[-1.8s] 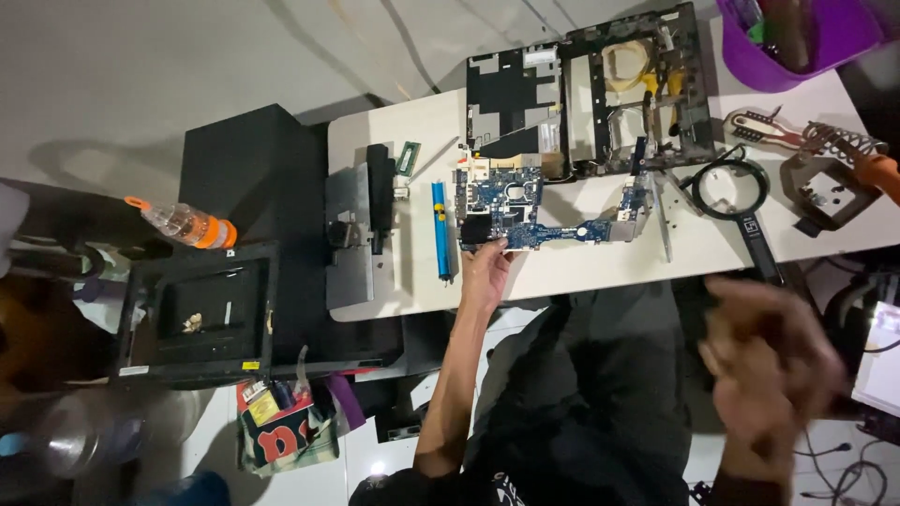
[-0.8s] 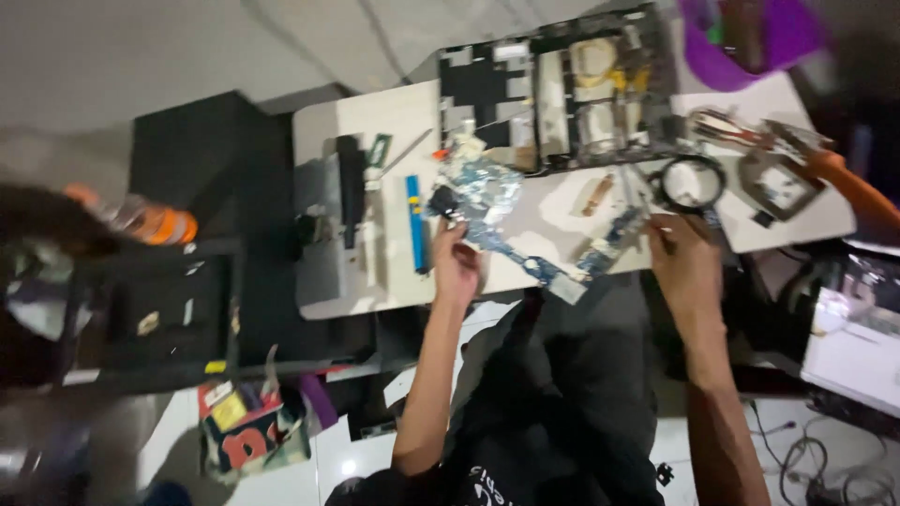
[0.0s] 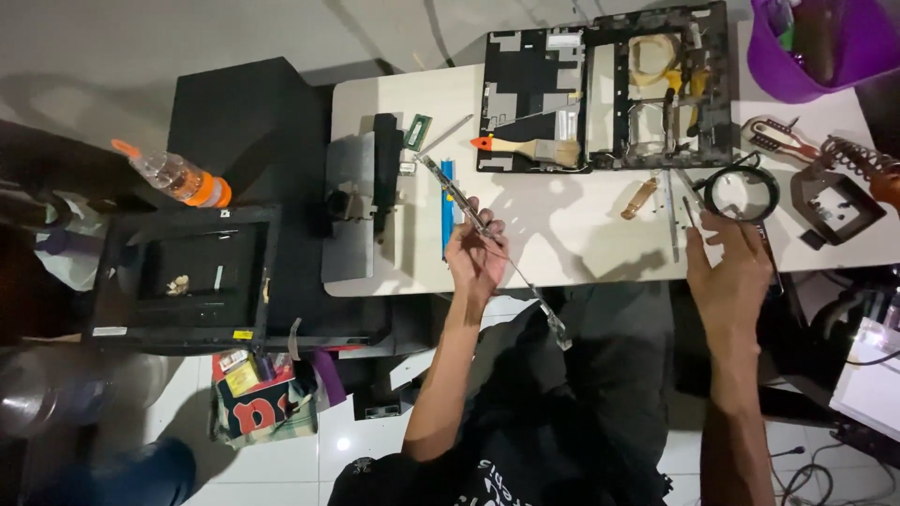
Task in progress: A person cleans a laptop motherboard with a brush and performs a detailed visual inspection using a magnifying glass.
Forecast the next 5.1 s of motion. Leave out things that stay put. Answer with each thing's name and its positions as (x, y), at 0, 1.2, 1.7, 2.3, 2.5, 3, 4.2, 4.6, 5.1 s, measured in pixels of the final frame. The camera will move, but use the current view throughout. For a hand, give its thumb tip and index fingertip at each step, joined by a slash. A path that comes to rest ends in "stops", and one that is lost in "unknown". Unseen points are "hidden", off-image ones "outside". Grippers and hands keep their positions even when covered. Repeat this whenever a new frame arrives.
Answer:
blue laptop motherboard: (485, 236) (527, 212) (535, 210) (533, 211) (528, 210) (529, 211) (549, 233) (528, 234) (509, 235)
wooden brush with orange tip: (526, 148) (700, 183) (650, 259) (625, 265) (643, 274) (634, 275) (662, 285) (634, 249) (619, 236)
left hand: (474, 222)/(475, 205) (493, 205)/(497, 222) (495, 215)/(502, 250) (499, 212)/(500, 251) (495, 213)/(498, 249) (493, 211)/(495, 253) (525, 219)/(511, 232) (474, 217)/(505, 234) (466, 220)/(490, 232)
right hand: (692, 229)/(701, 215) (646, 181)/(657, 168) (595, 248)/(597, 237) (597, 253)/(591, 241) (598, 256)/(591, 249) (598, 263)/(591, 256) (612, 271)/(605, 285) (602, 248)/(592, 261) (593, 221)/(586, 214)

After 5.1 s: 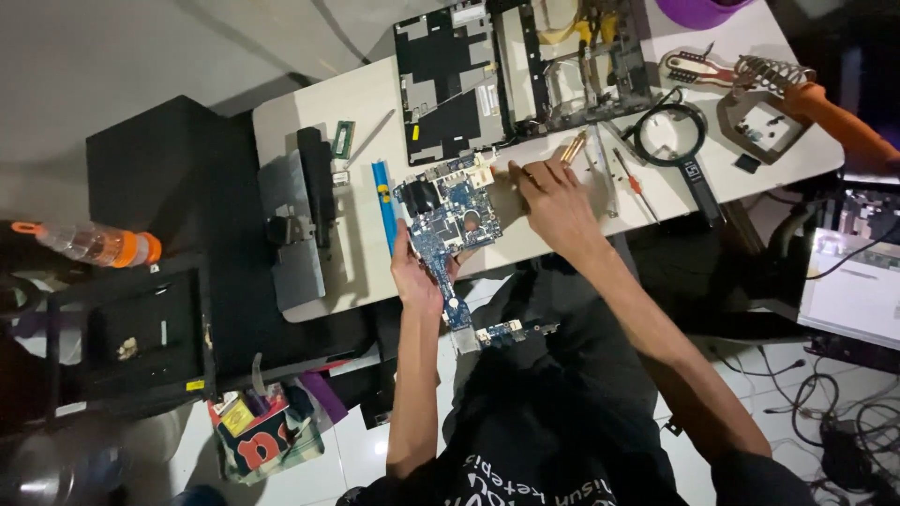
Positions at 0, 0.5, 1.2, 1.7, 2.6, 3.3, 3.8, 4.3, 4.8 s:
blue laptop motherboard: (447, 222) (441, 203) (448, 209) stops
black magnifying glass: (678, 150) (679, 149) (668, 163) (516, 250) (514, 258) stops
left hand: (399, 216)/(427, 223) (398, 202)/(440, 194) (402, 204)/(446, 188) (385, 208)/(425, 201) (400, 197)/(446, 190) (399, 196)/(446, 188) (403, 201)/(443, 194) (402, 204)/(440, 197) (399, 204)/(436, 198)
right hand: (529, 190)/(521, 183) (676, 169)/(706, 153) (681, 198)/(700, 184) (544, 267)/(553, 245) (544, 278)/(552, 256) stops

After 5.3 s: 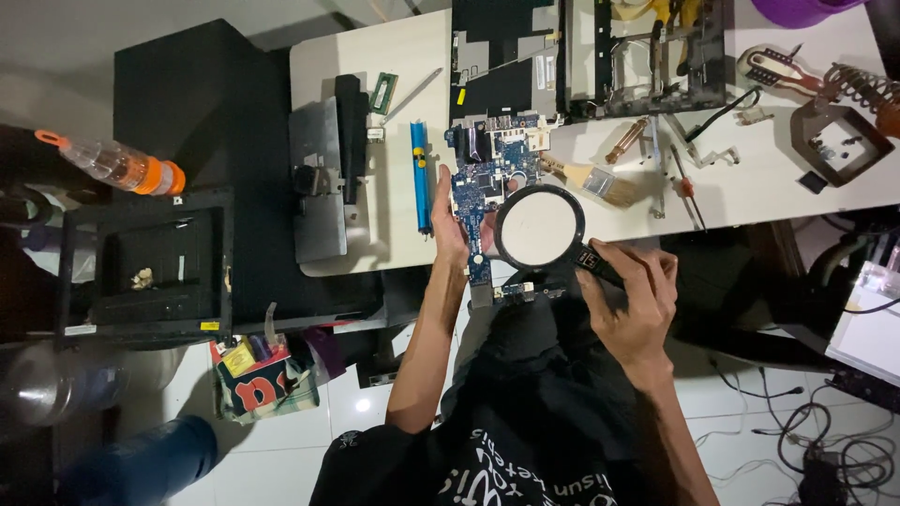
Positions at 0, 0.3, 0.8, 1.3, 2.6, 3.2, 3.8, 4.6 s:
black magnifying glass: (557, 240) (556, 240) (558, 237) (556, 227) (734, 176) (728, 177) (813, 161) (893, 147)
left hand: (437, 166)/(475, 164) (442, 164)/(482, 163) (439, 165)/(482, 163) (434, 172)/(478, 168) (448, 171)/(481, 166) (446, 171)/(490, 159) (427, 161)/(471, 162) (452, 154)/(483, 155)
right hand: (581, 264)/(598, 239) (581, 266)/(595, 240) (582, 263)/(596, 237) (582, 254)/(598, 231) (734, 213)/(757, 197) (728, 240)/(800, 228) (706, 225)/(769, 213) (802, 147)/(820, 108)

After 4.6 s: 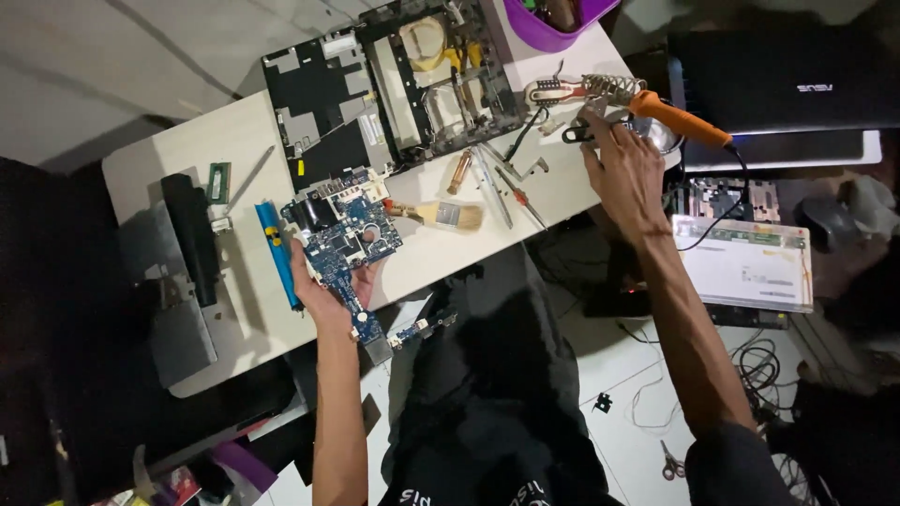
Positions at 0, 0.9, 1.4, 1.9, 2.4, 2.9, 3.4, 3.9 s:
blue laptop motherboard: (346, 242) (345, 242) (345, 248) (345, 245) (348, 245) (377, 258) (363, 248) (365, 187)
black magnifying glass: (636, 135) (622, 165) (543, 161) stops
left hand: (292, 232)/(328, 223) (291, 236)/(330, 222) (290, 235)/(333, 227) (293, 239)/(338, 222) (300, 241)/(343, 225) (331, 250)/(351, 240) (285, 265)/(308, 236) (329, 266)/(342, 246)
right hand: (589, 145)/(587, 113) (612, 202)/(599, 201) (563, 204)/(544, 205) (584, 204)/(546, 196) (594, 205)/(573, 183) (422, 260)/(422, 240) (410, 240)/(414, 213) (419, 185)/(414, 179)

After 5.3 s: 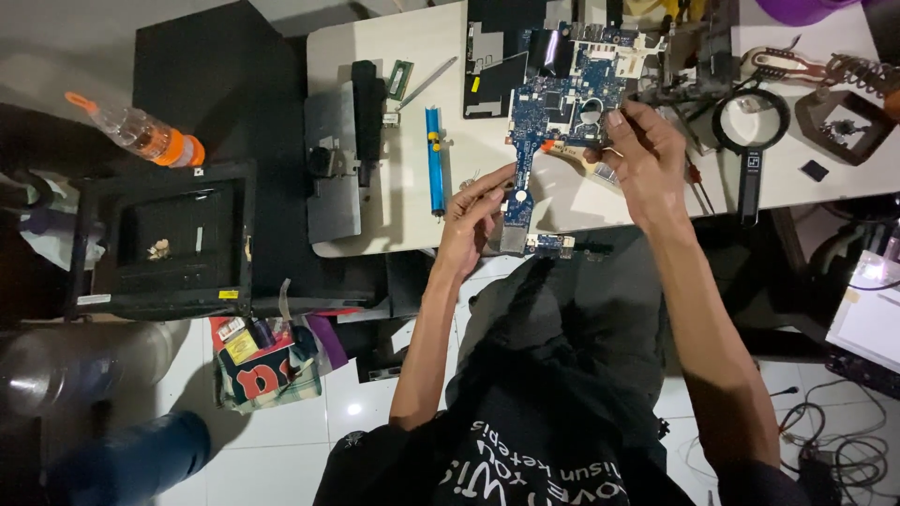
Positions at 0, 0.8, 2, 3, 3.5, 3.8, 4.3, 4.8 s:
blue laptop motherboard: (560, 107) (559, 114) (547, 136) (545, 125) (527, 143) (529, 135) (542, 134) (543, 136)
black magnifying glass: (751, 136) (751, 136) (751, 136) (751, 136) (751, 136) (751, 136) (764, 130) (611, 167)
left hand: (501, 190)/(508, 164) (505, 191)/(514, 167) (500, 147)/(497, 177) (497, 156)/(509, 146) (493, 171)/(497, 172) (496, 162)/(495, 175) (507, 158)/(511, 172) (507, 162)/(516, 160)
right hand: (613, 114)/(605, 105) (612, 118)/(603, 114) (600, 133)/(592, 130) (612, 120)/(602, 113) (619, 131)/(613, 126) (717, 154)/(728, 141) (759, 166)/(773, 161) (632, 201)/(651, 183)

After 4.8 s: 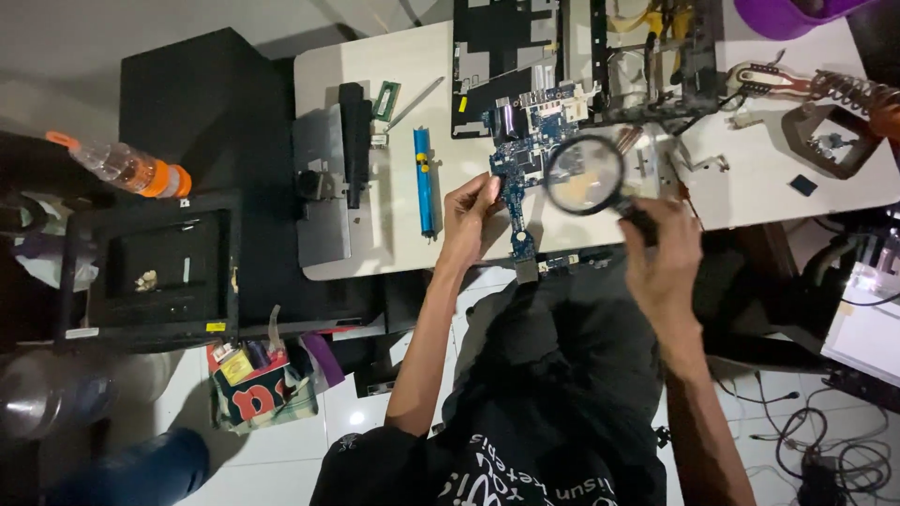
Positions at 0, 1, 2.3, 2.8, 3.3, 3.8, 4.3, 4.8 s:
black magnifying glass: (599, 187) (547, 209) (719, 168) stops
left hand: (496, 181)/(505, 178) (494, 173)/(507, 167) (490, 179)/(491, 203) (490, 180)/(484, 208) (489, 181)/(489, 203) (488, 180)/(482, 208) (493, 177)/(494, 198) (492, 176)/(497, 187)
right hand: (622, 220)/(640, 202) (573, 235)/(590, 215) (725, 205)/(743, 198) (718, 211)/(747, 203) (719, 213)/(746, 201) (723, 217)/(766, 201) (619, 176)/(620, 168) (590, 156)/(583, 159)

